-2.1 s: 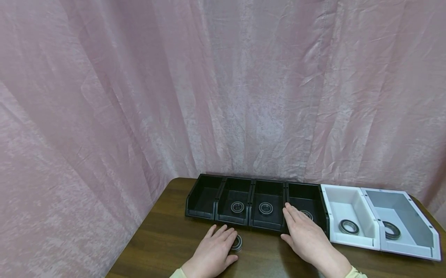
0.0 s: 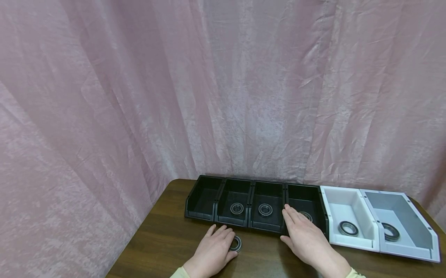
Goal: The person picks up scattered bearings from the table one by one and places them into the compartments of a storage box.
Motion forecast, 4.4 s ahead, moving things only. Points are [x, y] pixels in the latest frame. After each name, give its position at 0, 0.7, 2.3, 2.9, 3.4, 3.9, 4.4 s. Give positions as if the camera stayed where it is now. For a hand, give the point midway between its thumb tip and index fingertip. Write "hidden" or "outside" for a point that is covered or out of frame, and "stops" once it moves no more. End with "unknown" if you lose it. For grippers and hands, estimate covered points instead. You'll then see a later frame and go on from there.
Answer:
small metal ball bearing: [234, 243] [234, 246] [233, 240] [229, 231] [227, 225] [224, 220] [220, 215]
left hand: [234, 244] [234, 247] [232, 240] [228, 230] [226, 224] [223, 219] [219, 214]

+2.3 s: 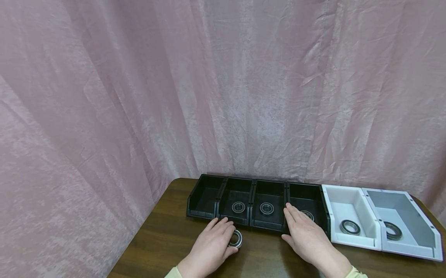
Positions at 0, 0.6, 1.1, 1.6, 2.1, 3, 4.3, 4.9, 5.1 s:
small metal ball bearing: [234, 239] [230, 230] [228, 224] [225, 219] [222, 214] [215, 206] [210, 201] stops
left hand: [234, 239] [230, 229] [227, 223] [225, 217] [221, 213] [215, 206] [209, 202] stops

